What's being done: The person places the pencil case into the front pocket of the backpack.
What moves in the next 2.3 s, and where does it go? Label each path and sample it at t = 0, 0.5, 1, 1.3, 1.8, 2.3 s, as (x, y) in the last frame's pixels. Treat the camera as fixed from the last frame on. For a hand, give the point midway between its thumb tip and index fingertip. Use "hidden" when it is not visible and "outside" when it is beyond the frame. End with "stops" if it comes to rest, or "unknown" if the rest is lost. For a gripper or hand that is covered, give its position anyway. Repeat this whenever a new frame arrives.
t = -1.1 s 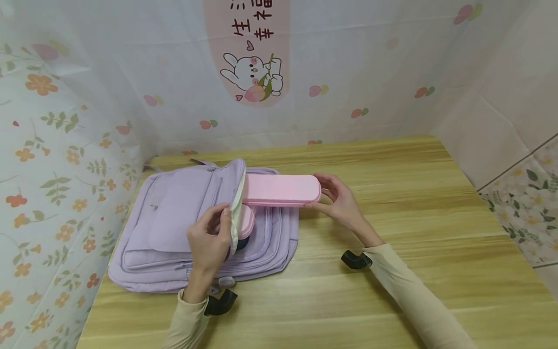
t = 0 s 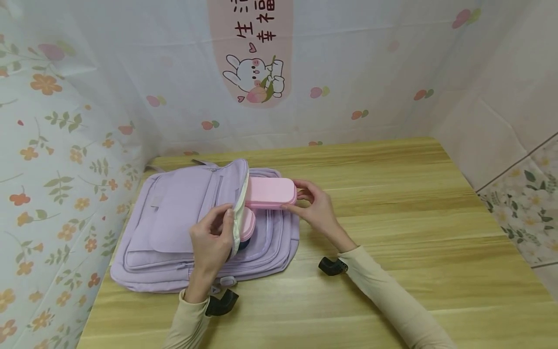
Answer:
left hand: (236, 209) (238, 211) (242, 213) (245, 214) (246, 216) (259, 220)
right hand: (291, 195) (288, 197) (277, 197) (270, 198) (259, 198) (271, 199)

